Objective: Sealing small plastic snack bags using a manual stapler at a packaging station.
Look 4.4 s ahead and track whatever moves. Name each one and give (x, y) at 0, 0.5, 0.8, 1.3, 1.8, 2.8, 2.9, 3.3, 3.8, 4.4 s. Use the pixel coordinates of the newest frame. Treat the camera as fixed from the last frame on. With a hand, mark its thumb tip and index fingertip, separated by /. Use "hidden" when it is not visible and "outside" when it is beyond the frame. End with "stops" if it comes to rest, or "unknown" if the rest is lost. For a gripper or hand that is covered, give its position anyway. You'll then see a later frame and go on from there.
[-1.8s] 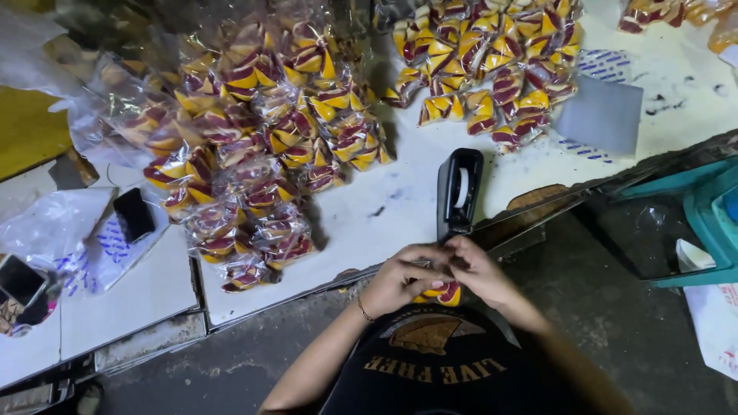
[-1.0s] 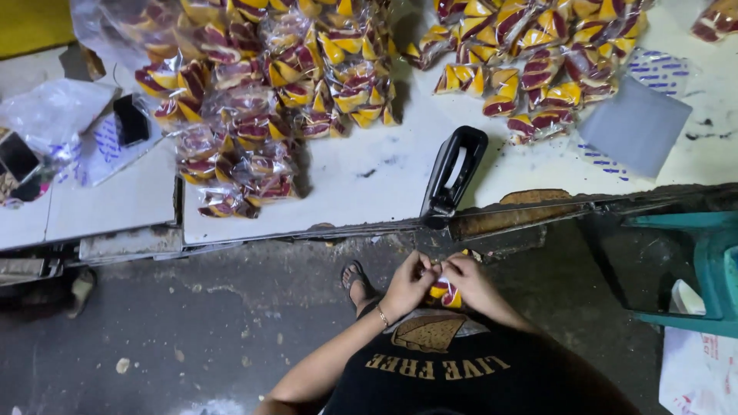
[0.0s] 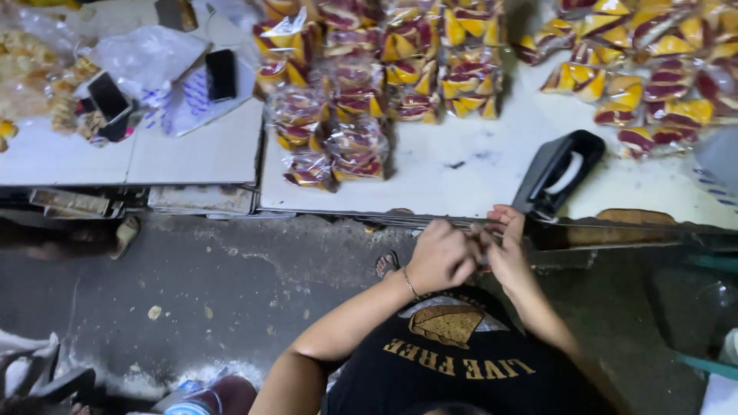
clear bag of yellow and purple snacks: (480, 250) (610, 70) hidden hidden hidden hidden hidden hidden hidden hidden
clear bag of yellow and purple snacks: (359, 154) (363, 149) (426, 182) (460, 222) (522, 260) (512, 265) (507, 257) (485, 233) (423, 223) hidden
left hand: (472, 250)/(468, 252) (375, 152)/(384, 140) (413, 175)/(412, 166) (457, 194)/(450, 181) (522, 256)/(524, 256) (502, 245)/(497, 235) (494, 235)/(489, 224) (470, 211)/(468, 200) (413, 194)/(412, 195) (316, 37)/outside
right hand: (476, 232)/(498, 210) (534, 149)/(559, 127) (421, 186)/(423, 176) (454, 226)/(472, 200) (529, 244)/(528, 230) (529, 236)/(548, 221) (534, 205)/(539, 204) (512, 238)/(517, 233) (411, 235)/(422, 219) (488, 177)/(487, 158)

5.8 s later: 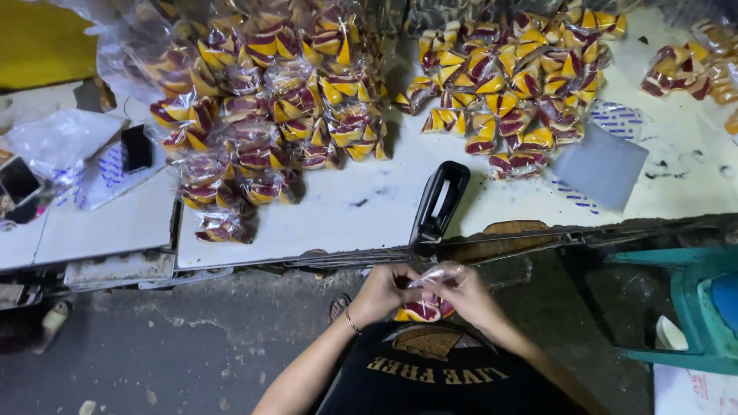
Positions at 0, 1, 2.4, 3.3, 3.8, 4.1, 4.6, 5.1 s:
clear bag of yellow and purple snacks: (426, 302) (383, 303) (336, 250) hidden hidden hidden hidden hidden
clear bag of yellow and purple snacks: hidden hidden hidden (381, 261) (452, 285) (458, 290) (419, 302) (385, 297)
left hand: (431, 296)/(426, 282) (378, 282)/(375, 286) (328, 219)/(330, 209) (374, 258)/(365, 228) (455, 311)/(447, 275) (439, 275)/(435, 279) (421, 279)/(419, 283) (377, 291)/(378, 290)
right hand: (425, 289)/(424, 284) (391, 285)/(393, 290) (323, 263)/(341, 235) (386, 251)/(382, 241) (454, 263)/(459, 258) (467, 263)/(465, 262) (421, 299)/(422, 296) (391, 284)/(392, 266)

